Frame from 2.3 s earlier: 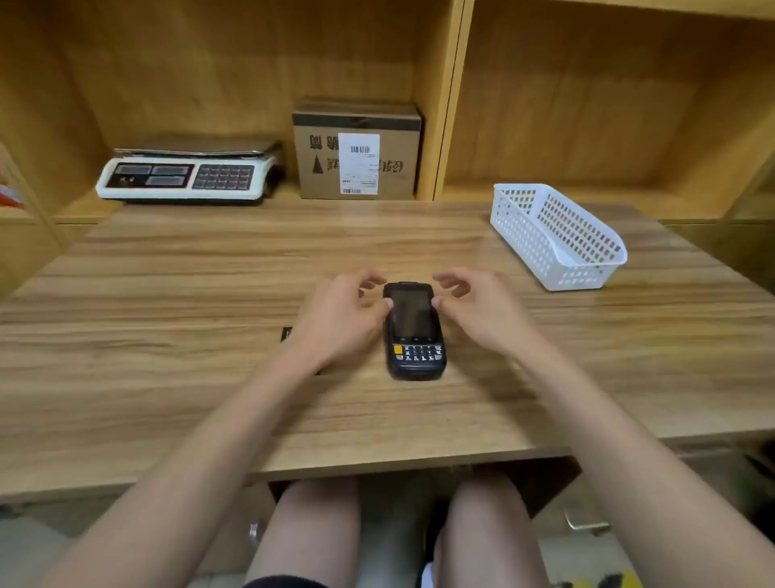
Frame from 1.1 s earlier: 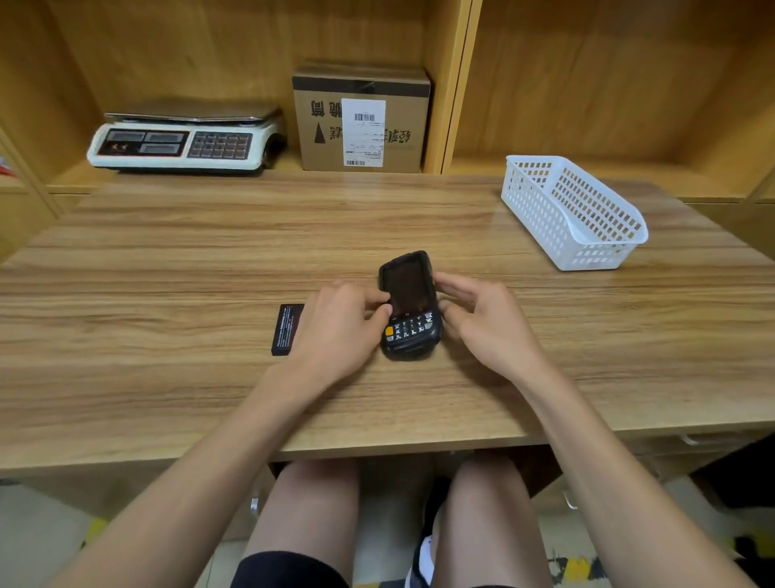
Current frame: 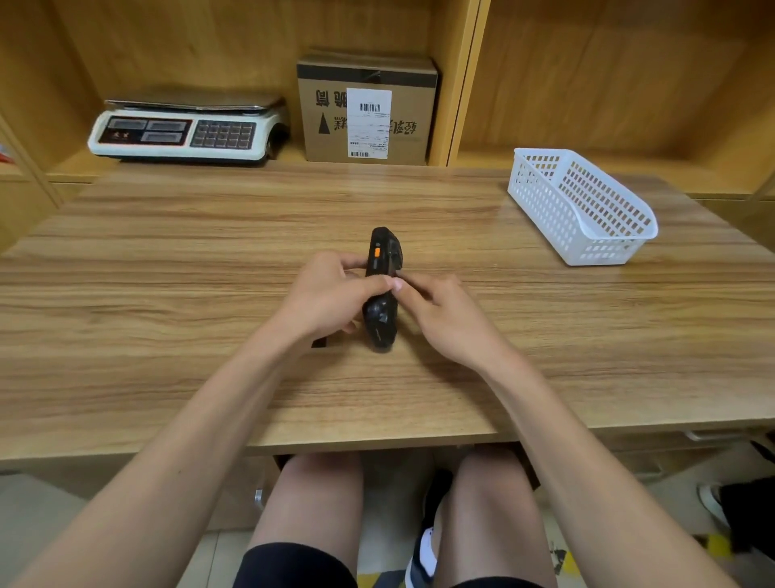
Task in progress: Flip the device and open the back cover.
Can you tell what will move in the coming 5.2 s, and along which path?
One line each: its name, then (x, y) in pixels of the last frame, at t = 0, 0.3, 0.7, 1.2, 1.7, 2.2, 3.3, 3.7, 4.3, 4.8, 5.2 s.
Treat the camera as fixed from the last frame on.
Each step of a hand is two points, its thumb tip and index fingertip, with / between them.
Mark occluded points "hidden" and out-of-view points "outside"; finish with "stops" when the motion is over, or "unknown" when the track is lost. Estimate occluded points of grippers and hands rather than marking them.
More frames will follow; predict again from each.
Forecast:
black handheld scanner: (383, 289) (394, 275) (433, 279) (432, 300) (428, 306) stops
black back cover: hidden (400, 282) (437, 285) (434, 303) (430, 307) stops
left hand: (396, 274)/(395, 262) (384, 277)/(396, 262) (420, 288)/(430, 268) (419, 300)/(420, 301) (412, 302)/(407, 315) (408, 265)/(408, 256) (406, 275)/(418, 257) (406, 274)/(416, 258) (406, 275)/(415, 262) stops
right hand: (390, 277)/(382, 271) (417, 287)/(418, 253) (461, 291)/(450, 280) (456, 303)/(447, 292) (454, 303)/(442, 301) (457, 268)/(455, 257) (446, 279)/(435, 263) stops

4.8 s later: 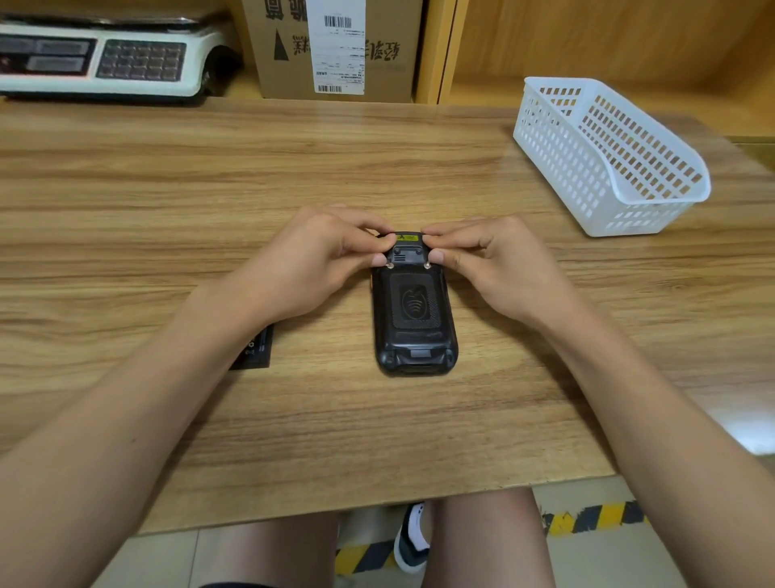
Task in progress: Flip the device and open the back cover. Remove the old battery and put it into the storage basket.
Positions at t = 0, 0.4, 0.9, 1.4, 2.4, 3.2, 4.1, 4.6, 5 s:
black back cover: (414, 304) (414, 304) (414, 304) (414, 304) (414, 302) (419, 290) (438, 245) (468, 240) (513, 262)
left hand: (380, 258)/(392, 244) (383, 255)/(392, 246) (388, 251)/(391, 245) (387, 248)/(392, 239) (399, 263)/(391, 267) (397, 256)/(395, 239) (448, 263)/(434, 225) (439, 248)/(450, 232) (473, 266)/(475, 260)
right hand: (433, 255)/(422, 240) (435, 255)/(423, 240) (435, 255)/(425, 239) (434, 255)/(422, 236) (425, 271)/(432, 272) (452, 284)/(446, 266) (453, 259)/(440, 234) (498, 250)/(493, 235) (557, 261)/(558, 245)

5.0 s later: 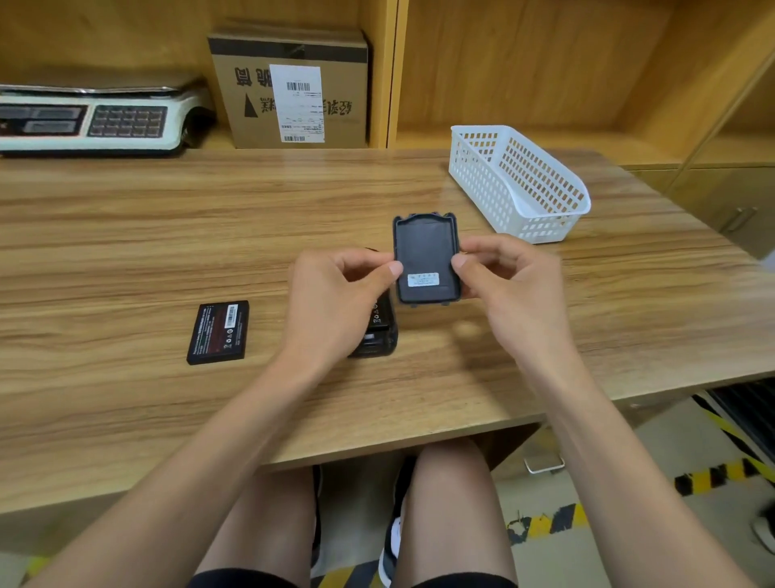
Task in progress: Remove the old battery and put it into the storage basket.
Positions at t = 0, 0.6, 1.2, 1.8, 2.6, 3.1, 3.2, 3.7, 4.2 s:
black back cover: (426, 258) (461, 300) (461, 314) stops
black battery with red label: (378, 313) (378, 313) (378, 313) (378, 313) (359, 302) (358, 300) (360, 296) (362, 288) (365, 270)
left hand: (398, 264)/(399, 259) (451, 312)/(425, 329) (460, 325)/(426, 335) (403, 292)/(398, 275) (347, 327)/(343, 288) (344, 317)/(341, 295) (344, 312)/(345, 294) (343, 289)/(353, 281) (348, 293)/(350, 275)
right hand: (459, 257)/(458, 245) (489, 292)/(482, 284) (484, 306)/(477, 303) (434, 291)/(437, 270) (380, 322)/(371, 269) (389, 310)/(380, 284) (396, 311)/(382, 282) (385, 286)/(371, 277) (389, 277)/(381, 254)

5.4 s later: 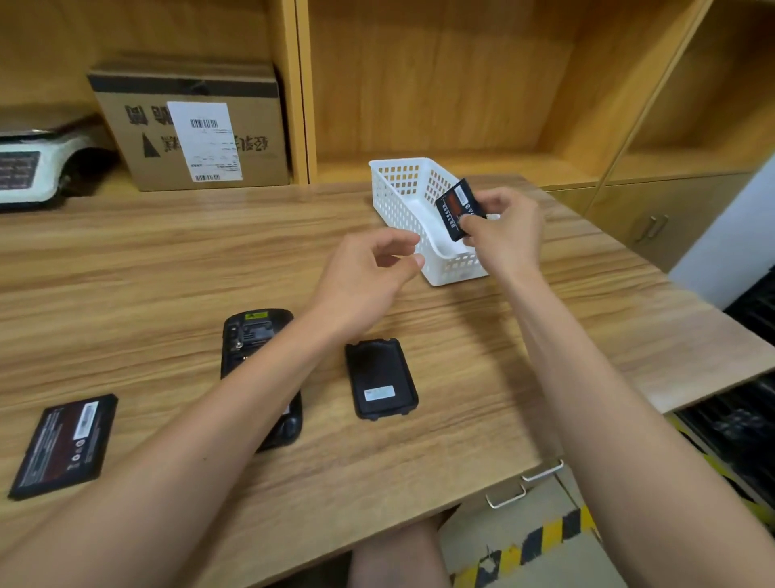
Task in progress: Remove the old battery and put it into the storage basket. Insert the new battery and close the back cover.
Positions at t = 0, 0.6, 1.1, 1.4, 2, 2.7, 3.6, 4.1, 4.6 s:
black battery with red label: (460, 210) (437, 237) (443, 245) (446, 251) stops
black battery with dark red label: (65, 445) (65, 445) (65, 445) (65, 445) (65, 445) (75, 441) (102, 411) (214, 373) (253, 384)
left hand: (420, 254)/(420, 237) (412, 258)/(412, 244) (399, 266)/(401, 252) (387, 268)/(389, 251) (252, 323)/(258, 290) (26, 452)/(37, 405) (43, 464)/(52, 429) (174, 415)/(178, 389) (225, 417)/(232, 393)
right hand: (466, 222)/(466, 204) (449, 243)/(452, 244) (461, 247)/(461, 244) (468, 235)/(458, 218) (319, 310)/(317, 268) (64, 472)/(73, 412) (96, 450)/(94, 412) (225, 409)/(225, 371) (272, 412)/(266, 383)

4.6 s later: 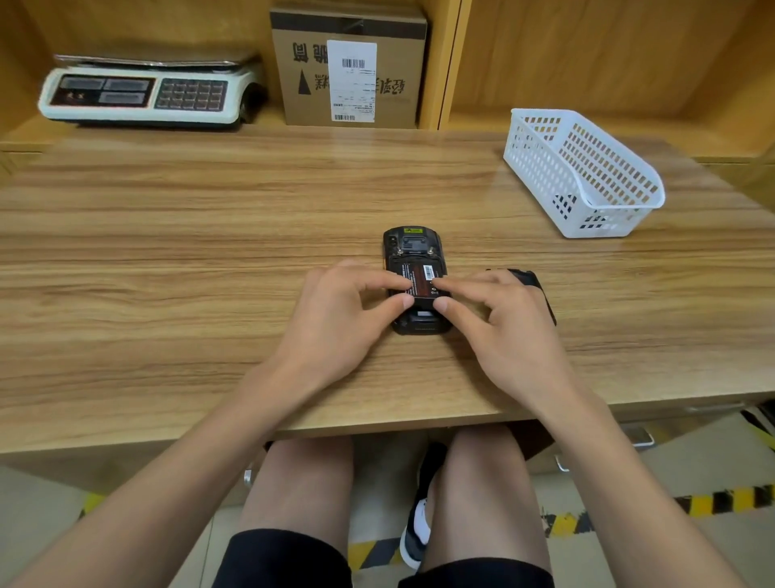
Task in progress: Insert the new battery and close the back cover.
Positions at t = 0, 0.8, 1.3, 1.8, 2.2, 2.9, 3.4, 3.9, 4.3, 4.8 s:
black back cover: (530, 291) (530, 291) (530, 291) hidden hidden hidden (523, 299) (524, 292) (515, 284) (497, 258)
black battery with dark red label: (418, 280) (420, 277) (420, 277) (419, 278) (419, 279) (421, 279) (411, 265) (411, 265) hidden hidden
left hand: (406, 296)/(411, 280) (410, 289)/(407, 276) (410, 292)/(406, 283) (408, 292)/(408, 286) (402, 296)/(400, 305) (413, 283)/(408, 292) (510, 301)/(506, 294) (517, 304)/(506, 305) (531, 262)/(508, 302) (490, 263)/(486, 281)
right hand: (440, 301)/(434, 279) (441, 291)/(433, 275) (438, 292)/(433, 276) (436, 295)/(430, 281) (442, 291)/(429, 289) (456, 294)/(436, 275) (555, 299)/(540, 270) (566, 285)/(545, 262) (537, 288)/(540, 249) (517, 275)/(528, 242)

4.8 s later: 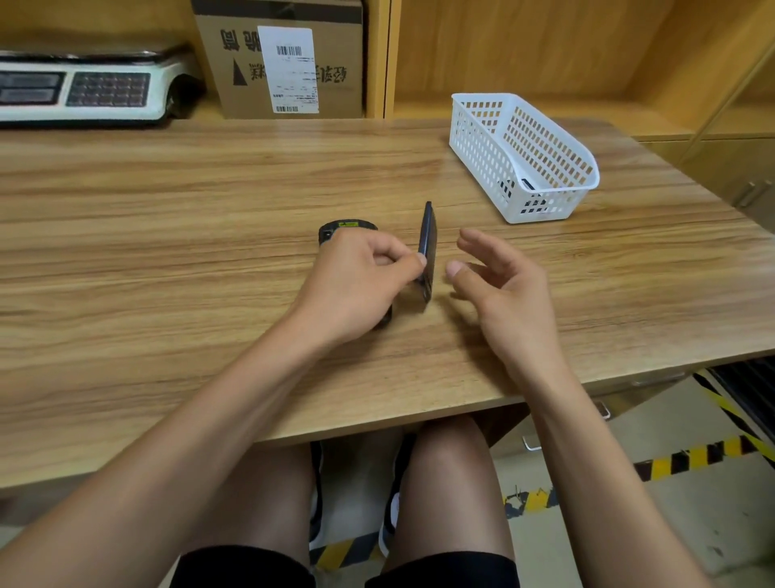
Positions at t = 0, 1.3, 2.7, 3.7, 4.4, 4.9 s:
black back cover: (427, 251) (333, 262) (330, 278) (338, 274) stops
left hand: (421, 256)/(419, 275) (329, 274)/(325, 261) (327, 290)/(330, 286) (341, 261)/(321, 268) (342, 261)/(336, 242) (342, 261)/(336, 242)
right hand: (450, 266)/(461, 231) (375, 264)/(371, 232) (379, 282)/(377, 264) (366, 259)/(372, 236) (361, 258)/(364, 241) (365, 258)/(372, 247)

